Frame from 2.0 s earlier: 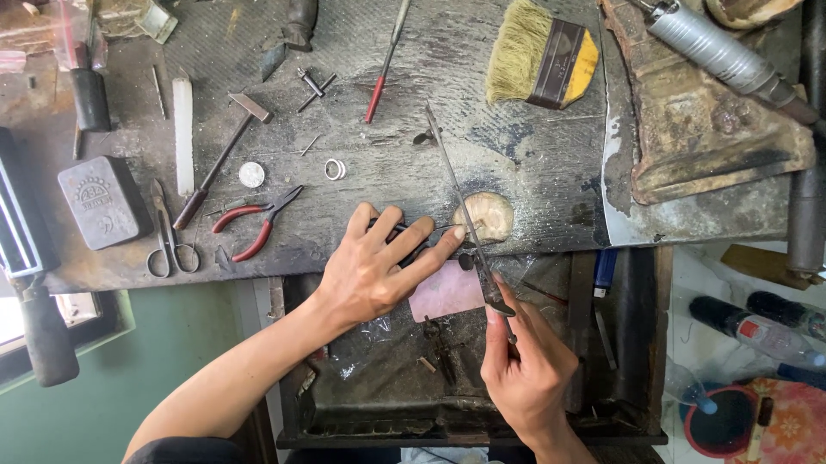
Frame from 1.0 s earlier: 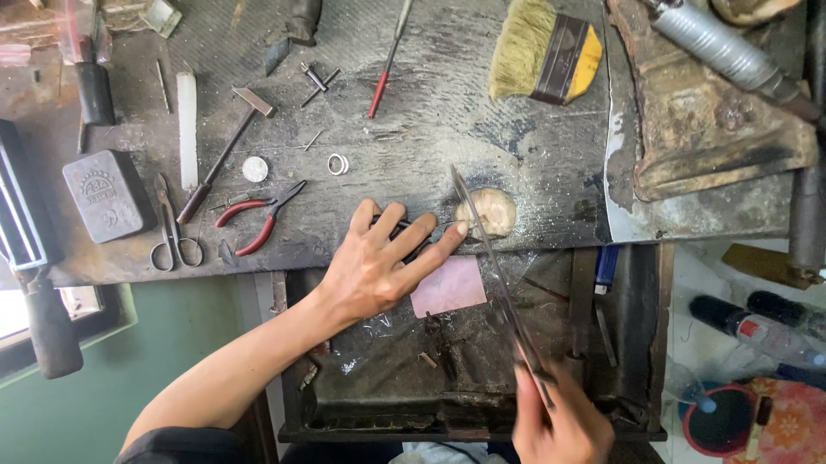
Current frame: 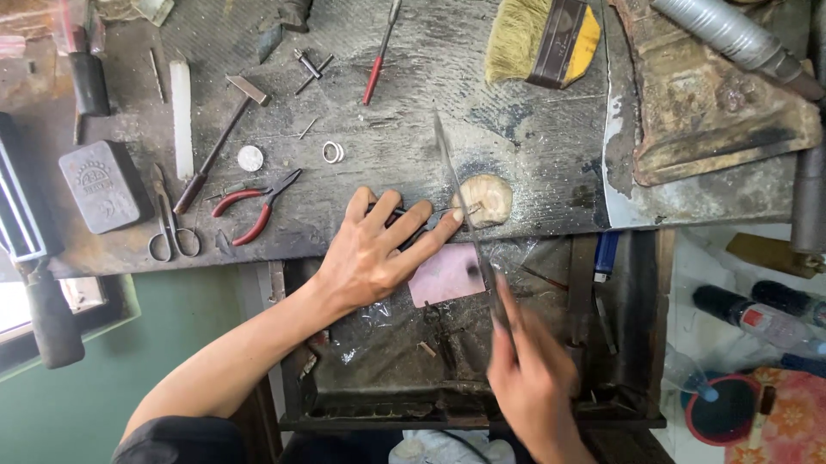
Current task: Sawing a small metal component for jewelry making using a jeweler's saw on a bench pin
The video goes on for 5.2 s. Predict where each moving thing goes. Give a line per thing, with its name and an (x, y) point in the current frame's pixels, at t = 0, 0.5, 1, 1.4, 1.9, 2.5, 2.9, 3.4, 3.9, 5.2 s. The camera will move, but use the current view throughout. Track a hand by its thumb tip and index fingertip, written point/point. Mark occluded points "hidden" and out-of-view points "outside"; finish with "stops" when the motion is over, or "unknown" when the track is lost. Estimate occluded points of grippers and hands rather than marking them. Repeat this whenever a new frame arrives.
jeweler's saw: (479, 255) (492, 269) (471, 213) (478, 246) (492, 259) (499, 285) (498, 273) (492, 223) (477, 237) (466, 232)
right hand: (496, 321)/(501, 286) (504, 334)/(507, 300) (485, 293)/(491, 254) (500, 325)/(502, 286) (501, 324)/(502, 301) (507, 344)/(510, 311) (511, 343)/(512, 322) (502, 303)/(503, 293) (503, 300)/(499, 269) (500, 296)/(499, 266)

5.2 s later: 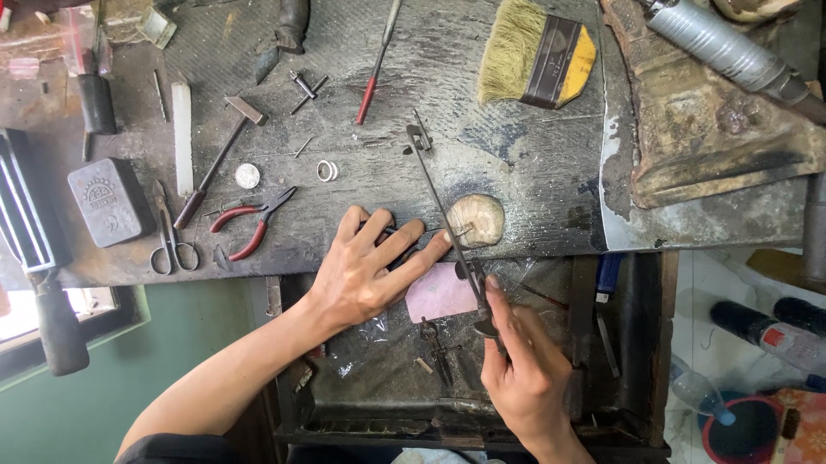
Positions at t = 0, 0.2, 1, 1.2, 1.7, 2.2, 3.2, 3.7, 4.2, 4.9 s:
jeweler's saw: (460, 253) (453, 257) (503, 284) (496, 260) (505, 307) (480, 235) (488, 251) (491, 269) (496, 269) (485, 242)
right hand: (492, 319)/(492, 289) (492, 318)/(489, 288) (515, 354)/(516, 329) (506, 343)/(509, 316) (522, 372)/(518, 351) (490, 312)/(491, 282) (494, 324)/(496, 292) (502, 346)/(500, 320) (506, 341)/(505, 306) (491, 317)/(496, 285)

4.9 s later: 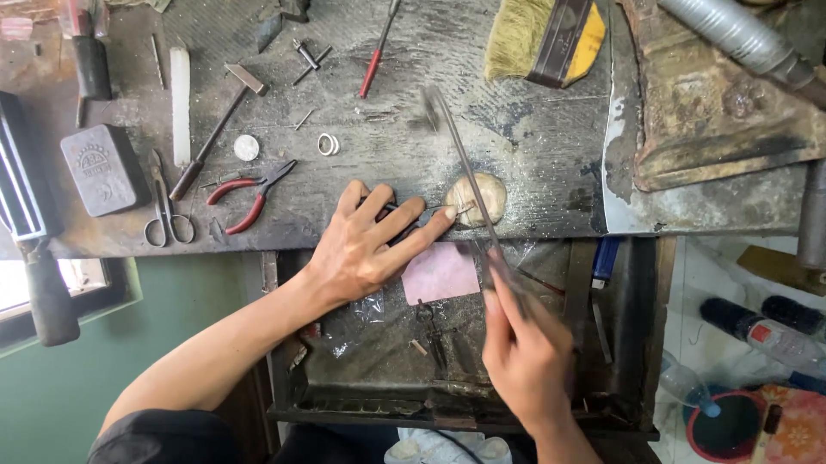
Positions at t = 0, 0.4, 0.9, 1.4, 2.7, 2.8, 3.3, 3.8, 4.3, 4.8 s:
jeweler's saw: (485, 222) (483, 213) (506, 273) (506, 222) (520, 279) (505, 224) (520, 257) (512, 221) (526, 262) (517, 221)
right hand: (489, 297)/(495, 264) (489, 293)/(489, 263) (515, 350)/(518, 327) (503, 303)/(501, 270) (516, 353)/(522, 328) (496, 301)/(501, 275) (506, 338)/(508, 304) (499, 306)/(499, 272) (512, 345)/(507, 304) (503, 300)/(496, 263)

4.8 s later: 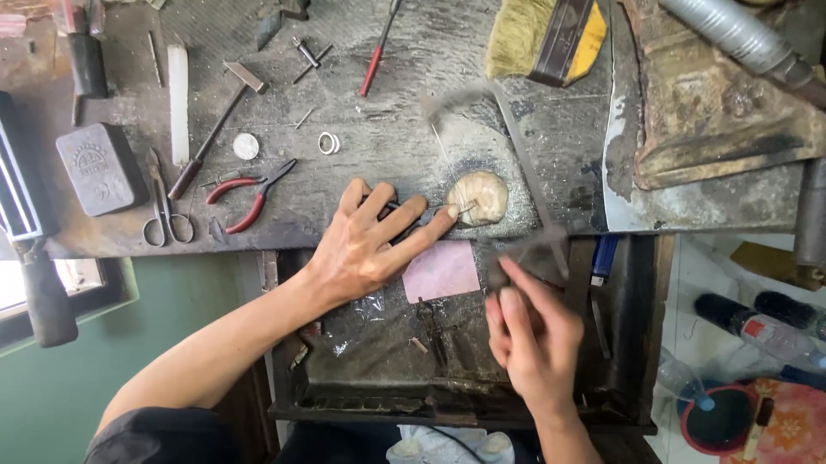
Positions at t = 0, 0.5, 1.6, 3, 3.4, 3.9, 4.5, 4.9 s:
jeweler's saw: (519, 222) (528, 269) (521, 239) (510, 217) (515, 254) (519, 228) (535, 264) (520, 226)
right hand: (505, 300)/(498, 263) (521, 353)/(512, 313) (512, 313)/(508, 274) (501, 301)/(495, 258) (489, 346)/(490, 300) (515, 307)/(505, 271) (529, 348)/(523, 308) (506, 308)/(499, 269)

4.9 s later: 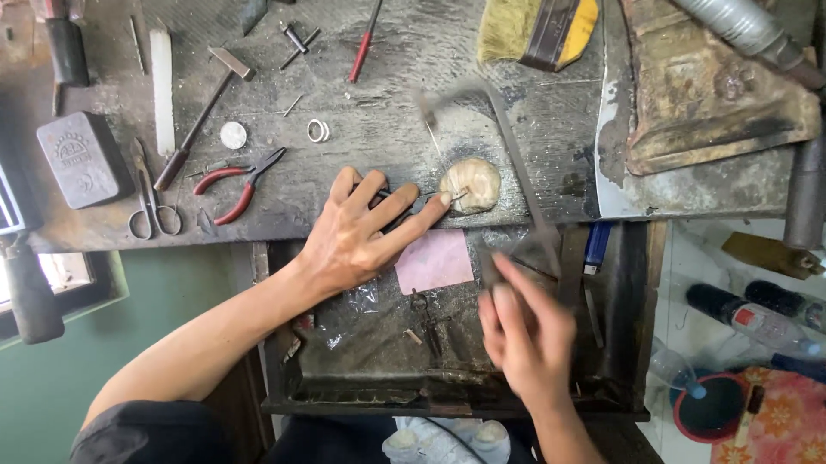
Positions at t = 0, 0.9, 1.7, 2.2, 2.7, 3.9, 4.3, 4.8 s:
jeweler's saw: (514, 213) (495, 211) (524, 256) (511, 206) (522, 258) (509, 209) (511, 215) (523, 256)
right hand: (500, 295)/(493, 257) (491, 294)/(496, 269) (511, 335)/(513, 306) (496, 293)/(497, 261) (507, 337)/(505, 305) (492, 293)/(490, 259) (494, 306)/(494, 271) (511, 335)/(506, 304)

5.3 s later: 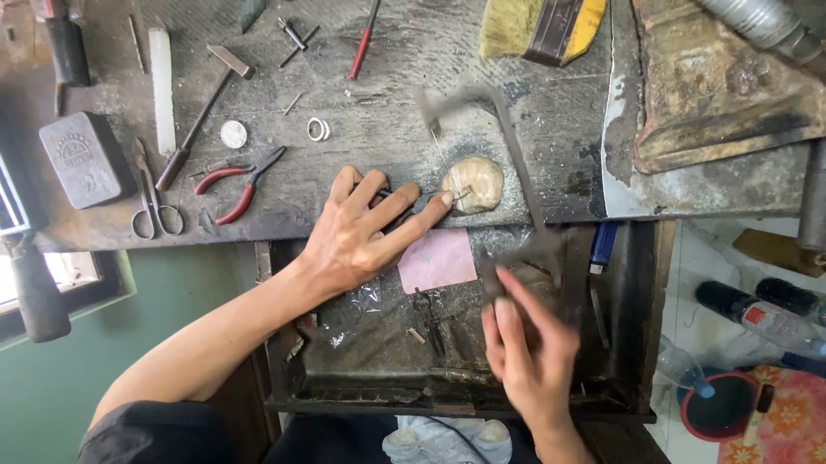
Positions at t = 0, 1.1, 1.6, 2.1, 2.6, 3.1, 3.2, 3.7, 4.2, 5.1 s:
jeweler's saw: (516, 226) (523, 271) (515, 223) (520, 271) (515, 256) (612, 216) (599, 212) (583, 178) (571, 189) (571, 189)
black-handled pliers: (390, 197) (388, 197) (390, 196) (388, 197) (387, 200) (392, 226) (393, 223) (367, 257) (370, 340) (385, 284)
small silver metal piece: (460, 195) (458, 193) (458, 192) (458, 193) (458, 195) (458, 199) (459, 202) (441, 244) (467, 320) (455, 302)
left hand: (411, 203)/(442, 194) (408, 202)/(440, 193) (408, 201)/(440, 193) (409, 203)/(439, 194) (411, 200)/(440, 192) (431, 222)/(442, 199) (430, 221)/(444, 201) (410, 266)/(431, 248) (415, 353)/(438, 332) (439, 309)/(428, 234)
right hand: (501, 313)/(499, 274) (511, 352)/(509, 317) (500, 311)/(500, 274) (506, 353)/(503, 314) (502, 338)/(501, 300) (592, 291)/(608, 276) (622, 276)/(644, 256) (634, 239)/(651, 218) (479, 321)/(477, 302) (467, 292)/(465, 287)

